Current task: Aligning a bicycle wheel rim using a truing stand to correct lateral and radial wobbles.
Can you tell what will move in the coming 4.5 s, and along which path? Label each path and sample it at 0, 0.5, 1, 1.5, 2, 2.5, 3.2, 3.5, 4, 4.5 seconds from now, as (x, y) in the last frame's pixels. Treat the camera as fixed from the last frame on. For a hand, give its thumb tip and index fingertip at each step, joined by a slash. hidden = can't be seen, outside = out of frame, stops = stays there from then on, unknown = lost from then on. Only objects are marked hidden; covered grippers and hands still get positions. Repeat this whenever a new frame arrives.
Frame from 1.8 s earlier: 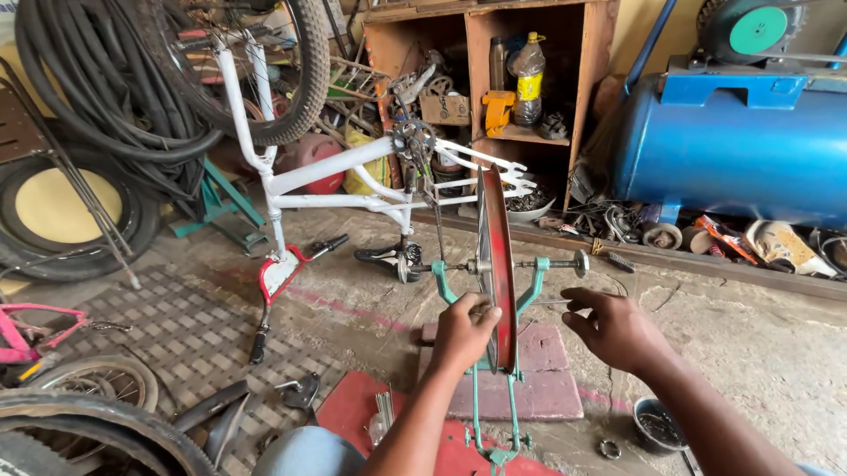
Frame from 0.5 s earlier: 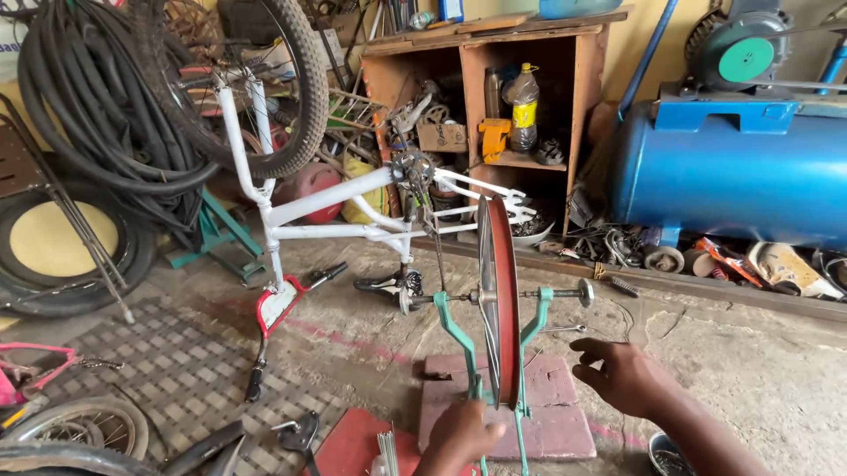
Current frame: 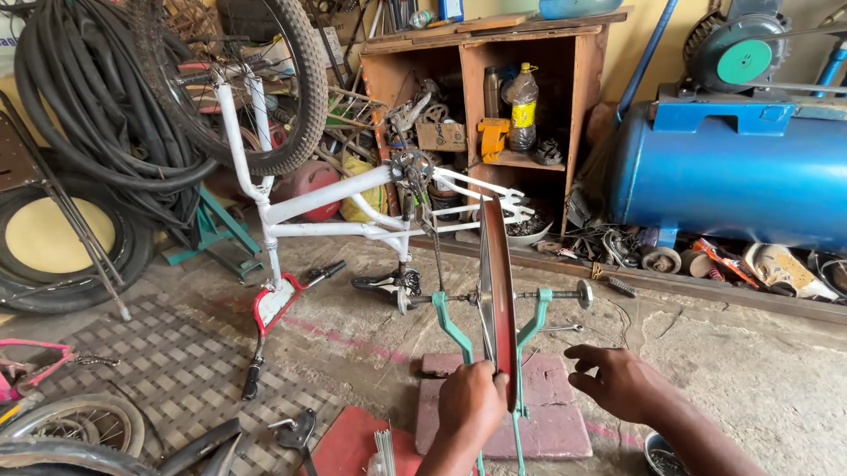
left hand: (505, 375)/(492, 384) (506, 368)/(493, 377) (502, 371)/(491, 378) (478, 383)/(472, 404) (477, 474)/(478, 475) (478, 454)/(477, 457) (470, 410)/(476, 420) (471, 411)/(477, 419) (458, 408)/(468, 420) (454, 411)/(462, 424)
right hand: (572, 377)/(569, 355) (568, 379)/(566, 354) (573, 386)/(566, 357) (549, 405)/(550, 384) (530, 473)/outside (535, 458)/(533, 470) (542, 411)/(535, 413) (549, 401)/(545, 396) (538, 410)/(538, 403) (547, 436)/(544, 417)

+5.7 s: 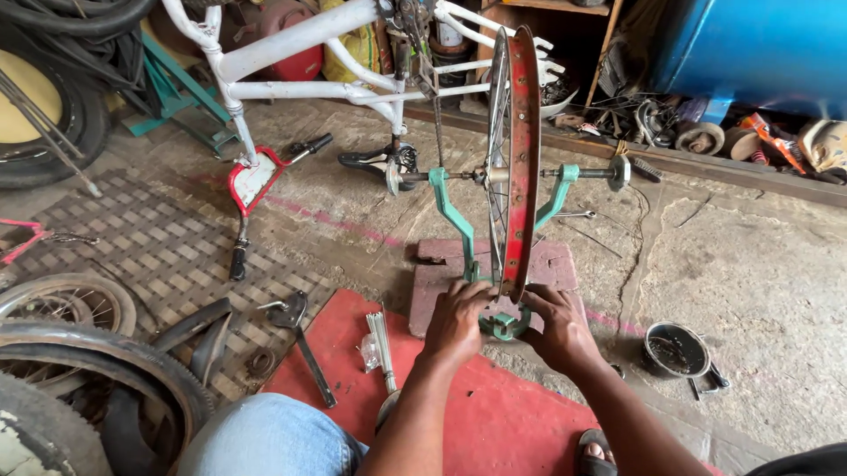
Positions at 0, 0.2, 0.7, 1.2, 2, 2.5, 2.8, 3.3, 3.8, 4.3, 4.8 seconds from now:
left hand: (472, 320)/(493, 294) (489, 322)/(494, 295) (491, 329)/(497, 299) (491, 322)/(497, 297) (497, 301)/(497, 290) (499, 304)/(495, 289) (501, 305)/(495, 298) (499, 307)/(496, 290) (411, 221)/(383, 203) (401, 158)/(392, 175) (401, 158)/(401, 165)
right hand: (520, 333)/(516, 293) (518, 327)/(514, 294) (518, 330)/(514, 299) (621, 168)/(628, 158) (619, 172)/(617, 147) (614, 172)/(615, 151) (622, 156)/(607, 148) (615, 156)/(606, 155) (614, 161)/(603, 161) (606, 173)/(606, 193) (604, 158)/(603, 178)

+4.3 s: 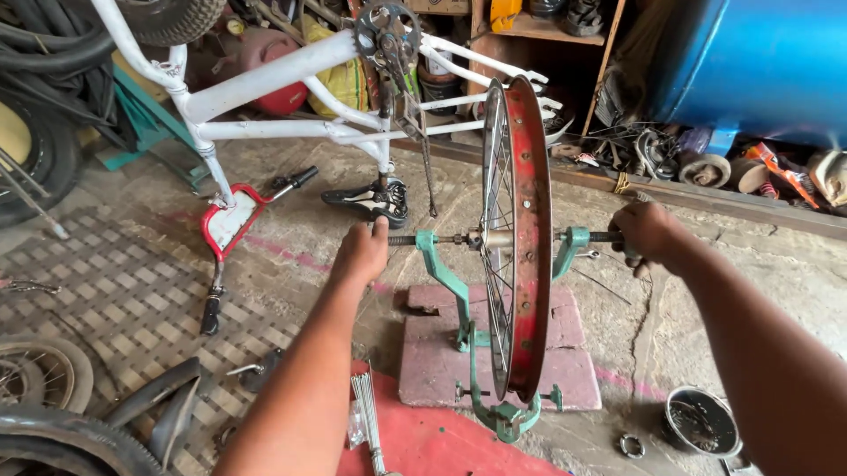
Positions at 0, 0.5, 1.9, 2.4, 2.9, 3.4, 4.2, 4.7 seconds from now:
green truing stand with maroon base: (496, 325) (497, 322) (497, 317) (503, 323) (504, 327) (499, 337) (494, 356) (496, 347)
left hand: (385, 209)/(377, 225) (384, 210)/(386, 215) (394, 212)/(391, 220) (391, 212)/(390, 226) (392, 204)/(394, 240) (459, 359)/(474, 327) (494, 428)/(500, 389) (498, 424)/(500, 379)
right hand: (616, 221)/(617, 243) (614, 209)/(613, 228) (618, 201)/(615, 206) (617, 206)/(618, 209) (610, 197)/(609, 213) (561, 312)/(552, 294) (521, 442)/(518, 392) (563, 413)/(554, 376)

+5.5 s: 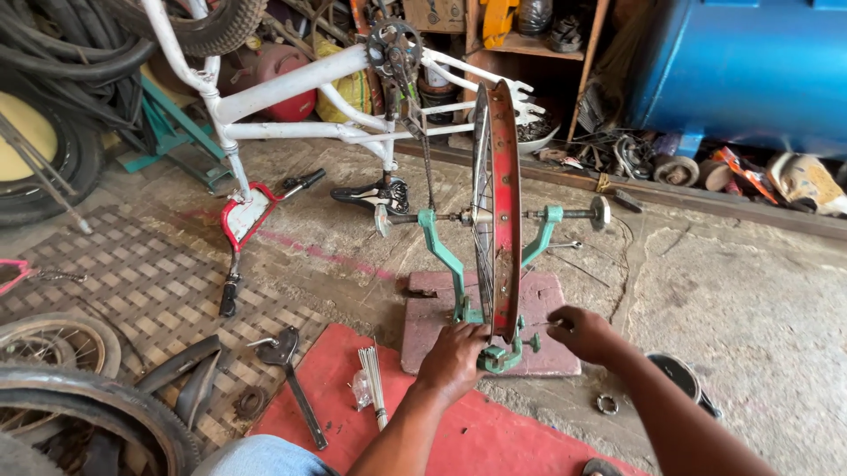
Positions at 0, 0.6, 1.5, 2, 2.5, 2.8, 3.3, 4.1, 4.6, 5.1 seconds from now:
green truing stand with maroon base: (487, 301) (502, 305) (514, 306) (515, 305) (513, 303) (502, 299) (505, 296) (488, 303) stops
left hand: (486, 366)/(492, 334) (492, 360)/(495, 349) (506, 356)/(509, 336) (510, 354)/(508, 334) (507, 354)/(506, 333) (496, 356)/(498, 341) (502, 359)/(498, 342) (496, 369)/(481, 328) (500, 375)/(470, 318) (508, 373)/(479, 323)
right hand: (549, 329)/(548, 322) (525, 332)/(525, 318) (526, 325)/(525, 332) (529, 326)/(526, 318) (527, 332)/(526, 321) (523, 323)/(520, 320) (536, 304)/(532, 310) (579, 313)/(578, 309) (607, 296)/(607, 288) (540, 251)/(545, 248)

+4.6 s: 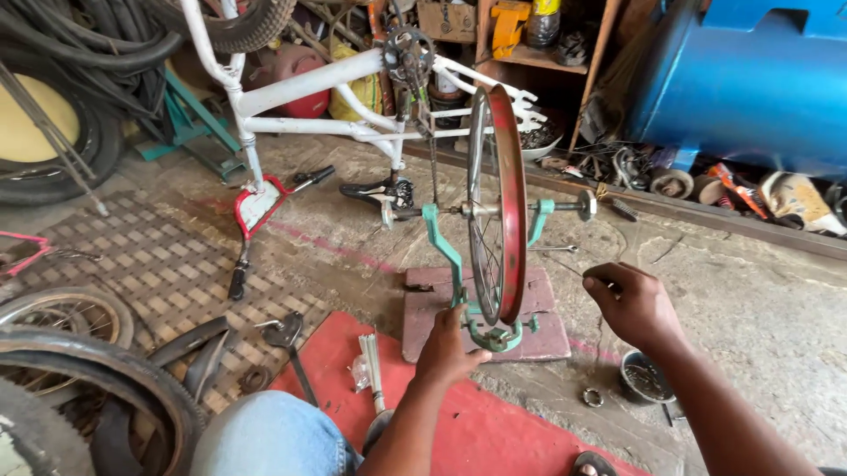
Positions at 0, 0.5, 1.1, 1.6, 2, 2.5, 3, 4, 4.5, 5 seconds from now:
red spoked bicycle wheel rim: (499, 208) (497, 201) (495, 204) (501, 200) (501, 200) (496, 209) (499, 203) (501, 184) (507, 198) (498, 200)
left hand: (487, 353)/(462, 301) (495, 352)/(471, 306) (494, 350)/(472, 308) (493, 352)/(476, 311) (512, 359)/(487, 313) (511, 238)/(492, 247) (509, 264)/(495, 268) (520, 270)/(499, 268) (551, 431)/(529, 385) (543, 468)/(529, 458)
right hand: (587, 282)/(589, 276) (529, 236)/(534, 234) (545, 332)/(557, 346) (573, 315)/(579, 318) (585, 339)/(591, 336) (570, 421)/(575, 395) unknown

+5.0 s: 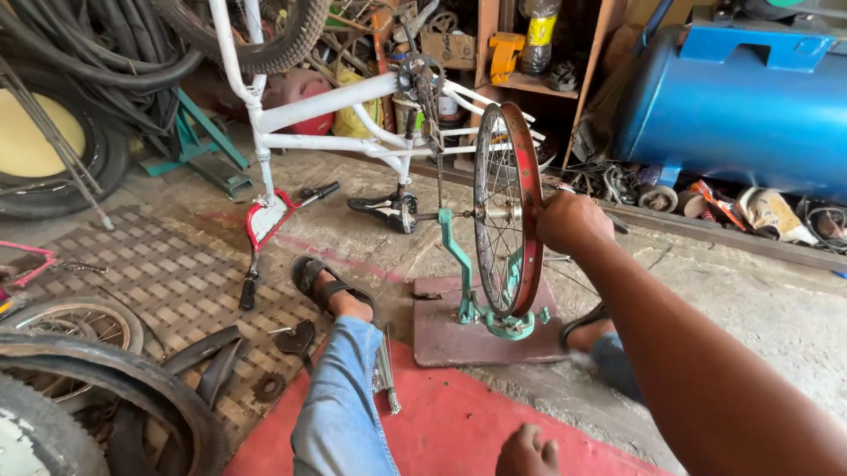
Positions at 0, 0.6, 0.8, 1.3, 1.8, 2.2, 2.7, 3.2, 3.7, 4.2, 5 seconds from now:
red spoked bicycle wheel rim: (508, 212) (505, 218) (507, 225) (510, 242) (513, 219) (523, 217) (518, 219) (528, 234) (531, 236) (533, 225) (533, 234)
green truing stand with maroon base: (490, 299) (490, 299) (496, 295) (504, 301) (502, 280) (508, 276) stops
left hand: (555, 461)/(541, 453) (511, 333)/(512, 338) (500, 347)/(494, 346) (492, 367)/(482, 357) (495, 343)/(490, 339) (515, 254)/(513, 257) (527, 263)/(512, 274) (533, 297)/(519, 306) (545, 297)/(529, 304) (545, 272)/(538, 278) (548, 275)/(526, 284)
right hand: (530, 208)/(539, 219) (527, 236)/(535, 236) (517, 235)/(526, 241) (516, 247)/(520, 248) (517, 270)/(521, 273) (531, 297)/(538, 292) (558, 333)/(562, 335) (539, 354)/(543, 352) (546, 334)/(547, 330) (519, 325)/(521, 315) (645, 250)/(630, 258)

